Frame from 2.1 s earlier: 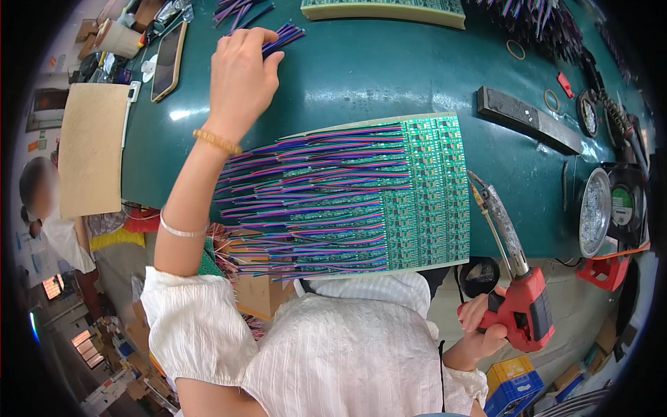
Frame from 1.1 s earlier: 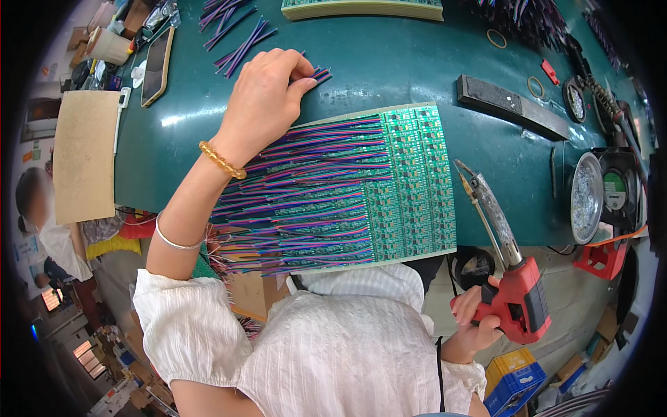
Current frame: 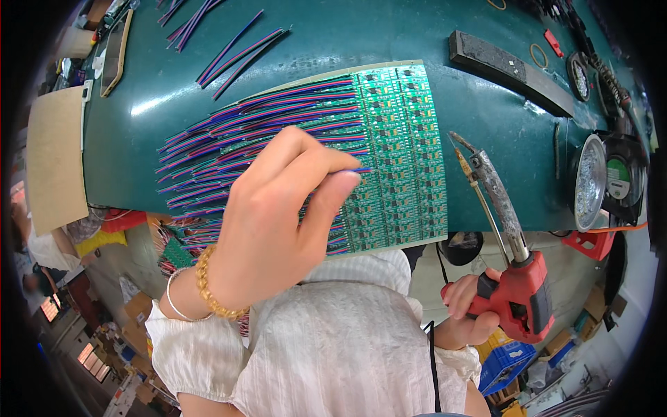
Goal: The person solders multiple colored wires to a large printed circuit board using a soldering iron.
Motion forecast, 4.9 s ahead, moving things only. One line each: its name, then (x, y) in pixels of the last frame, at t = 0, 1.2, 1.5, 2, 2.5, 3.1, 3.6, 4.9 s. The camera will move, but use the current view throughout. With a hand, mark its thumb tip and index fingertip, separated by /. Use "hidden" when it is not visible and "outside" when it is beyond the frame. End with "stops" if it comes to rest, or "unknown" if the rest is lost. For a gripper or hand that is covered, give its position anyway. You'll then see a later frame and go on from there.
red soldering gun: (524, 284) (520, 298) (510, 302) (495, 303) (497, 310) (498, 309) (498, 307) (493, 302)
multicolored ribbon wire: (352, 171) (368, 164) (369, 160) (368, 159) (371, 159) (368, 159) stops
left hand: (341, 179)/(343, 171) (354, 164)/(346, 166) stops
right hand: (494, 335)/(489, 258) (488, 354)/(488, 274) (479, 353)/(475, 279) (445, 329)/(448, 320) (461, 333)/(457, 320) (448, 324)/(448, 320) (449, 325)/(445, 317) (449, 324)/(450, 309)

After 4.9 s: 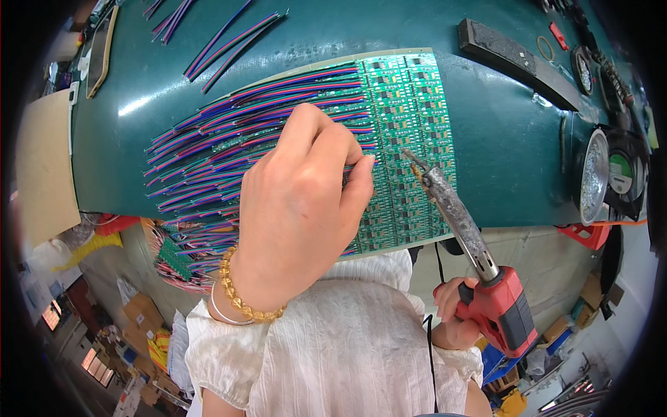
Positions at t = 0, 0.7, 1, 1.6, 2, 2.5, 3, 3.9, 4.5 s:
red soldering gun: (498, 296) (487, 277) (485, 275) (498, 279) (508, 275) (521, 274) (518, 292) (492, 303) (495, 313)
multicolored ribbon wire: (368, 155) (362, 146) (366, 147) (364, 145) (359, 143) (309, 165) hidden hidden hidden
multicolored ribbon wire: (241, 48) (241, 48) (241, 48) (241, 48) (241, 48) (258, 33) (370, 184) (370, 168) (370, 168)
left hand: (355, 161)/(344, 164) (356, 161)/(343, 161) (361, 159)/(348, 160) (351, 156)/(344, 159) (353, 154)/(343, 159) (246, 43)/(242, 36) (353, 193)/(348, 192) (350, 178)/(344, 176) (349, 176)/(346, 178)
right hand: (455, 320)/(455, 305) (454, 304)/(442, 303) (458, 304)/(442, 304) (467, 336)/(467, 261) (480, 327)/(475, 250) (498, 321)/(489, 251) (492, 333)/(485, 262) (442, 341)/(440, 318) (433, 339)/(442, 326)

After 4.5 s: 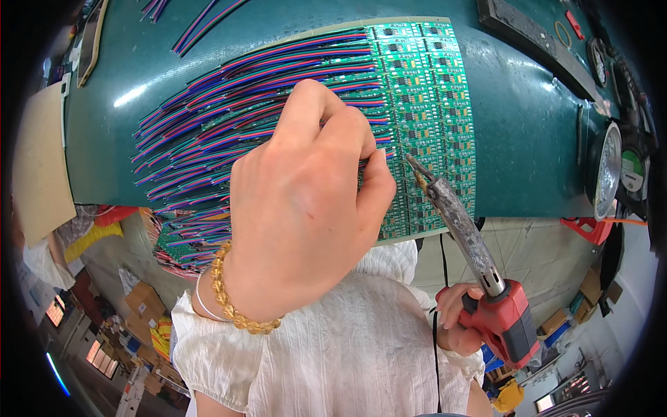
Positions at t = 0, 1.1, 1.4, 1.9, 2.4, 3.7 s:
red soldering gun: (504, 309) (502, 300) (498, 311) (500, 315) (503, 314) (577, 342)
multicolored ribbon wire: (381, 148) (385, 147) (384, 149) (393, 158) (391, 158) (334, 166)
left hand: (357, 157)/(354, 158) (365, 151)/(355, 148) (362, 152)/(355, 150) (362, 154)/(356, 155) (362, 154)/(356, 155) (352, 152)/(339, 151)
right hand: (441, 334)/(450, 320) (466, 321)/(451, 318) (448, 336)/(450, 327) (464, 328)/(449, 327) (471, 322)/(458, 321) (555, 328)/(574, 284)

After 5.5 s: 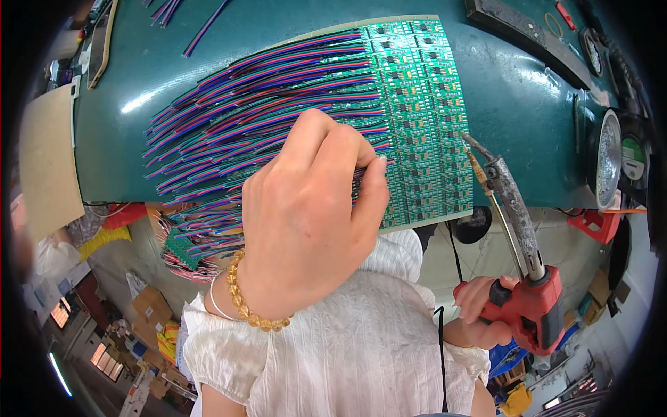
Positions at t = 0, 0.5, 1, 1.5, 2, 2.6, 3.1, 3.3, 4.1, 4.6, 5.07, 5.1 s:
red soldering gun: (536, 297) (518, 303) (503, 306) (508, 313) (509, 312) (510, 309) (509, 300) (510, 300) (523, 293) (523, 289) (511, 287) (511, 287)
left hand: (363, 161)/(356, 167) (359, 163)/(353, 165) (357, 163)/(351, 165) (358, 162)/(354, 167) (356, 165)/(350, 169) (357, 165)/(350, 170) (360, 164)/(354, 169) (362, 161)/(356, 166) (357, 162)/(349, 169) (346, 151)/(348, 147) (354, 148)/(357, 148) (354, 148)/(356, 148)
right hand: (507, 348)/(507, 267) (489, 356)/(485, 279) (451, 327)/(455, 320) (447, 337)/(453, 322) (453, 347)/(460, 325) (468, 345)/(470, 310) (463, 333)/(464, 313) (467, 325)/(472, 304) (489, 353)/(485, 273) (494, 346)/(489, 264) (487, 346)/(477, 295) (488, 342)/(479, 291)

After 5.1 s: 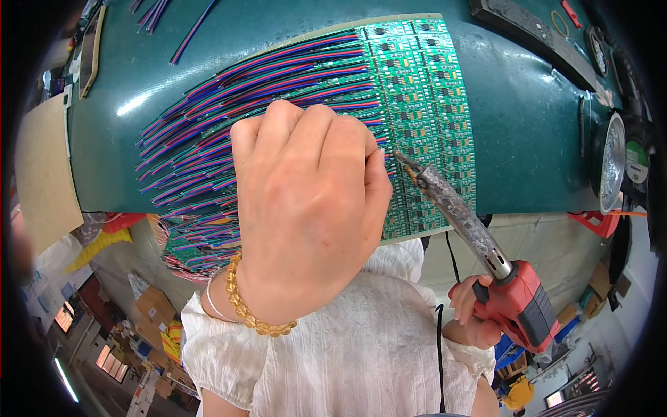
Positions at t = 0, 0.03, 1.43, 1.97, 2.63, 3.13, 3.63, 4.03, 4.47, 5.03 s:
red soldering gun: (514, 291) (514, 291) (512, 290) (515, 292) (527, 285) (540, 282) (539, 292) (531, 302) (511, 310) (503, 318)
multicolored ribbon wire: (195, 26) (195, 26) (195, 26) (195, 26) (195, 26) (225, 0) (375, 199) (387, 188) stops
right hand: (489, 350)/(480, 298) (489, 346)/(482, 294) (487, 344)/(465, 306) (480, 348)/(486, 292) (493, 351)/(488, 265) (513, 336)/(507, 254) (509, 341)/(504, 264) (500, 350)/(498, 273) (490, 360)/(475, 316) (465, 346)/(471, 328)

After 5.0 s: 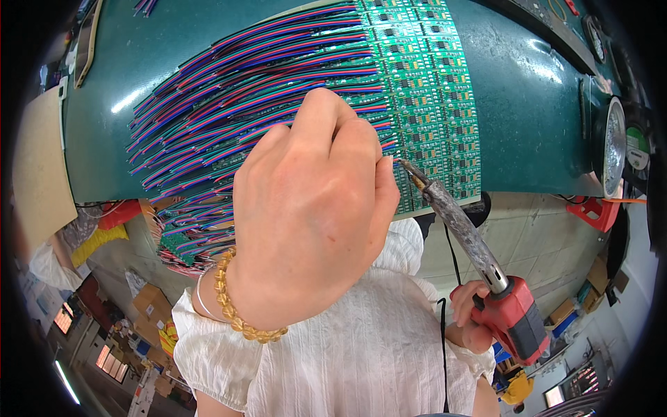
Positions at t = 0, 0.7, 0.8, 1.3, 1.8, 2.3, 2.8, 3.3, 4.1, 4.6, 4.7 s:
red soldering gun: (509, 305) (515, 309) (513, 307) (507, 307) (512, 303) (514, 303) (518, 302) (577, 324) (597, 245) (591, 265) (590, 268)
multicolored ribbon wire: (395, 160) (395, 159) (394, 160) (399, 160) (395, 160) (397, 160) (393, 160) (366, 166) (322, 182) stops
multicolored ribbon wire: hidden hidden hidden hidden hidden hidden hidden hidden outside outside (200, 41)
left hand: (364, 161)/(358, 161) (363, 159)/(357, 160) (364, 161)/(357, 160) (367, 163)/(364, 160) (365, 164)/(365, 160) (365, 166)/(365, 160) (363, 164)/(361, 161) (374, 173)/(369, 167) outside outside (172, 69)/(174, 58)
right hand: (471, 335)/(475, 317) (458, 342)/(463, 314) (459, 345)/(462, 316) (460, 342)/(472, 308) (461, 314)/(464, 312) (467, 330)/(468, 311) (476, 337)/(473, 315) (539, 347)/(564, 286) (580, 268)/(583, 221) (569, 287)/(571, 231) (563, 294)/(565, 230)

